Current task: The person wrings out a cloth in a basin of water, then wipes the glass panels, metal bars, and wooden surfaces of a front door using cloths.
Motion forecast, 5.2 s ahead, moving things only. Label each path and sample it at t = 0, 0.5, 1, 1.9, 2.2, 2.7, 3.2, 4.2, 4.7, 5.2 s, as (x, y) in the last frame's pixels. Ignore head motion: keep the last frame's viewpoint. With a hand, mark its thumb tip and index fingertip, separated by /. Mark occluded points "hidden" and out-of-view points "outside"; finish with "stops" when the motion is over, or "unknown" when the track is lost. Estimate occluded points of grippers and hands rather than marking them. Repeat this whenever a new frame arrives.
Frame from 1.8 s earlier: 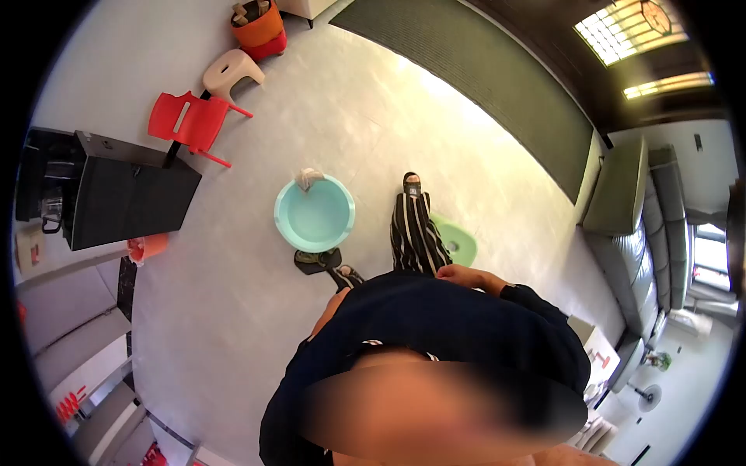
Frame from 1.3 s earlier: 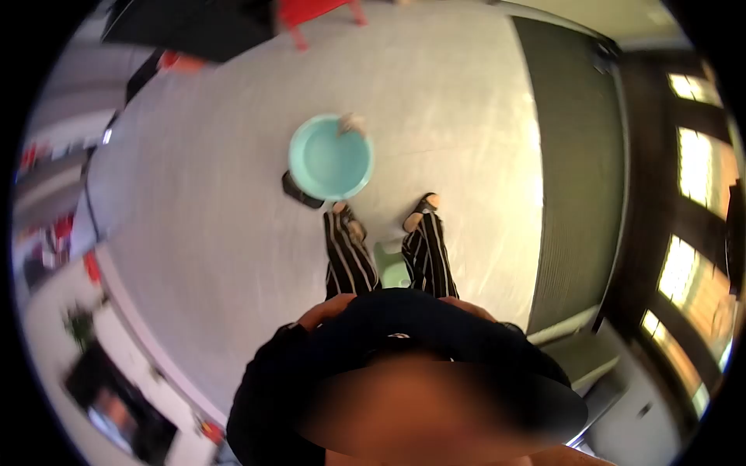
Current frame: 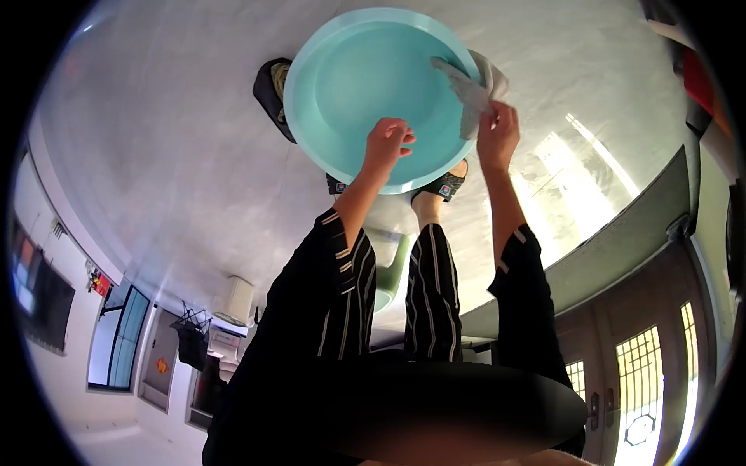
light gray cloth: (478, 92) (453, 154) (388, 162) (289, 173) (279, 170) (280, 169) (287, 175) (285, 451) outside outside
dark gray and olive cloth: (273, 93) (273, 93) (273, 93) (273, 93) (273, 93) (273, 93) (273, 93) (272, 342) (565, 439) (566, 423)
left hand: (406, 123)/(406, 125) (415, 147)/(412, 137) (393, 162)/(386, 147) (376, 160)/(377, 155) (377, 163)/(375, 156) (376, 170)/(373, 167) (305, 192)/(304, 178) (255, 348)/(245, 340) outside (561, 446)/(568, 440)
right hand: (485, 113)/(489, 103) (438, 177)/(446, 167) (402, 183)/(408, 167) (395, 103)/(386, 117) (396, 108)/(388, 119) (398, 132)/(390, 128) (372, 163)/(383, 143) (463, 401)/(469, 387) (538, 453)/(541, 435) (562, 427)/(557, 420)

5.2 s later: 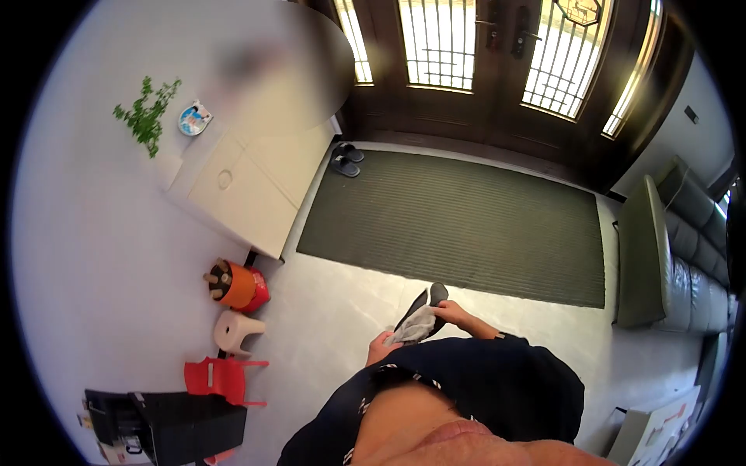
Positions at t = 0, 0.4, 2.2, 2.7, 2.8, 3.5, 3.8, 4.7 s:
light gray cloth: (413, 327) (412, 220) (501, 45) (521, 63) (529, 67) (550, 63) (538, 67) (519, 64)
dark gray and olive cloth: (424, 308) (473, 225) outside outside outside outside outside outside
left hand: (402, 343)/(396, 336) (408, 225)/(405, 222) (502, 44)/(499, 45) (522, 63)/(518, 63) (530, 67)/(527, 67) (551, 63)/(548, 63) (540, 67)/(536, 68) (522, 65)/(516, 65)
right hand: (429, 309)/(435, 314) (481, 221)/(480, 228) outside outside outside outside outside outside

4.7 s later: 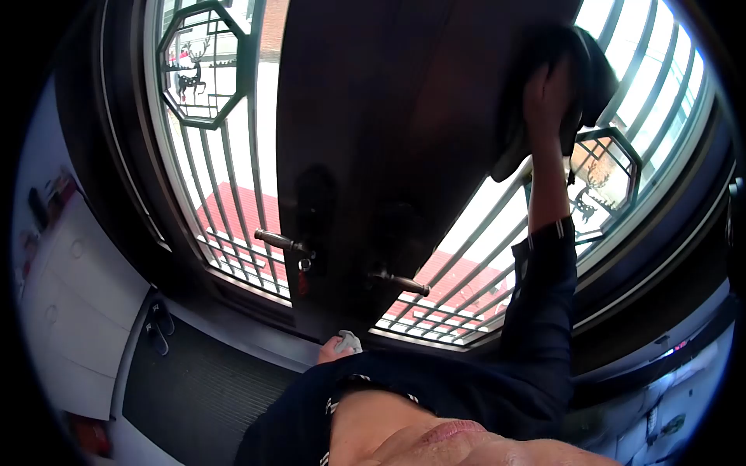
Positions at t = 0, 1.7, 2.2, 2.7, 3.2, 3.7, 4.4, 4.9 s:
light gray cloth: (349, 343) hidden (477, 355) (457, 355) (407, 348) (427, 344) hidden hidden
dark gray and olive cloth: (556, 93) hidden (646, 227) (553, 312) (550, 285) (571, 221) (669, 237) hidden

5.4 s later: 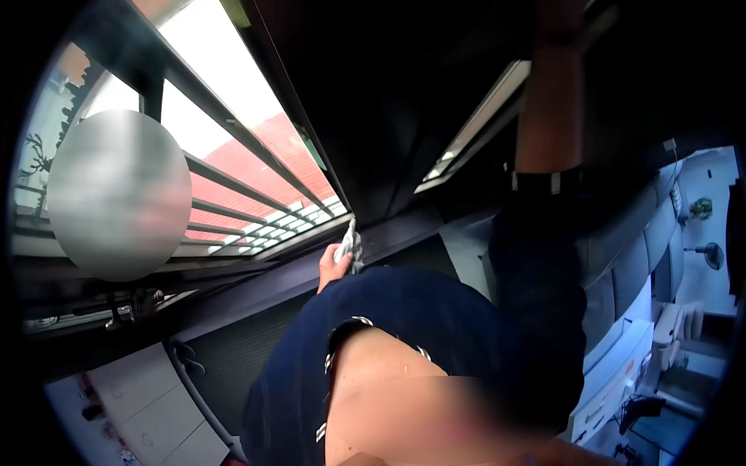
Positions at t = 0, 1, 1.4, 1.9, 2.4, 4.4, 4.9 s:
dark gray and olive cloth: hidden outside hidden hidden outside hidden (535, 92)

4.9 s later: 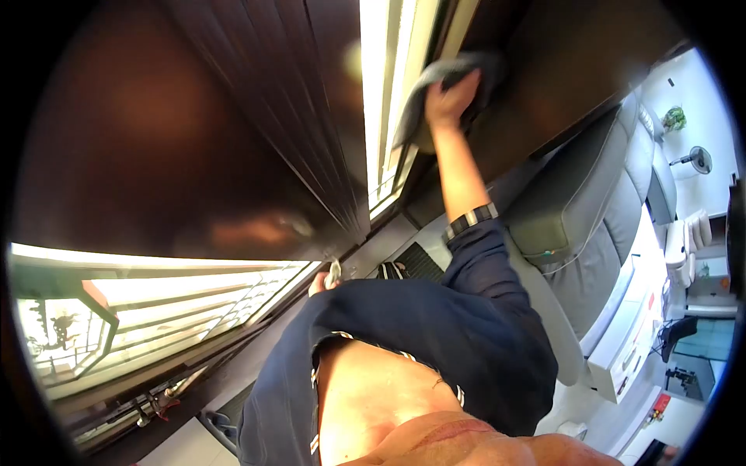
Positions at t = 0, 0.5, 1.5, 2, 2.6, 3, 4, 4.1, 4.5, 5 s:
light gray cloth: (333, 275) (334, 305) (382, 249) (371, 280) (349, 295) (350, 289) (355, 299) (355, 304) (354, 286) (362, 293)
dark gray and olive cloth: (446, 91) (435, 164) hidden (617, 56) (515, 180) hidden (461, 145) (444, 156) (421, 190) (410, 134)
left hand: (336, 278)/(329, 272) (335, 309)/(329, 305) (382, 254)/(372, 249) (369, 288)/(364, 281) (352, 305)/(346, 299) (353, 295)/(349, 291) (356, 307)/(349, 302) (357, 313)/(352, 308) (357, 300)/(349, 293) (361, 303)/(354, 295)
right hand: (428, 75)/(473, 69) (450, 144)/(453, 144) unknown

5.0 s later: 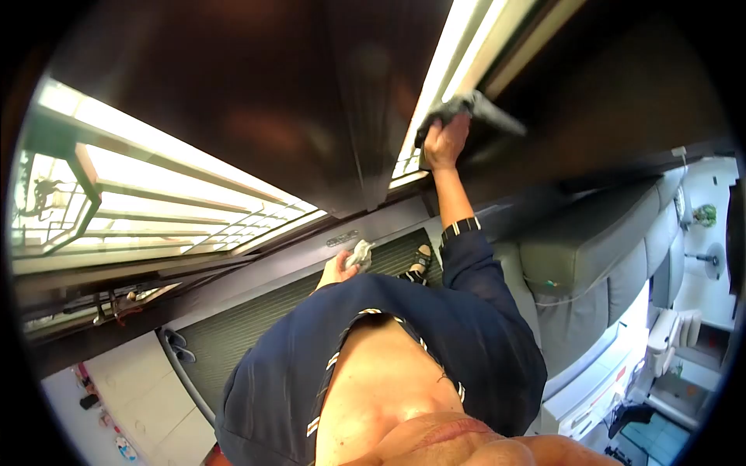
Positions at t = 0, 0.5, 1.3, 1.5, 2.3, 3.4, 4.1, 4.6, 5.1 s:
light gray cloth: (360, 255) (328, 254) (329, 35) (351, 149) (297, 168) (39, 176) (112, 160) hidden (166, 263)
dark gray and olive cloth: (464, 114) (410, 155) (396, 218) (438, 216) (424, 216) (432, 204) (441, 205) (419, 199) (395, 193)
left hand: (356, 265)/(351, 255) (330, 264)/(326, 254) (331, 91)/(344, 61) (342, 180)/(353, 162) (280, 184)/(288, 175) (54, 197)/(42, 198) (119, 175)/(116, 163) unknown
right hand: (435, 120)/(455, 106) (419, 134)/(421, 127) (402, 188)/(402, 181) (440, 205)/(440, 200) (428, 207)/(430, 206) (431, 202)/(434, 198) (434, 205)/(436, 204) (418, 190)/(422, 189) (396, 190)/(399, 187)

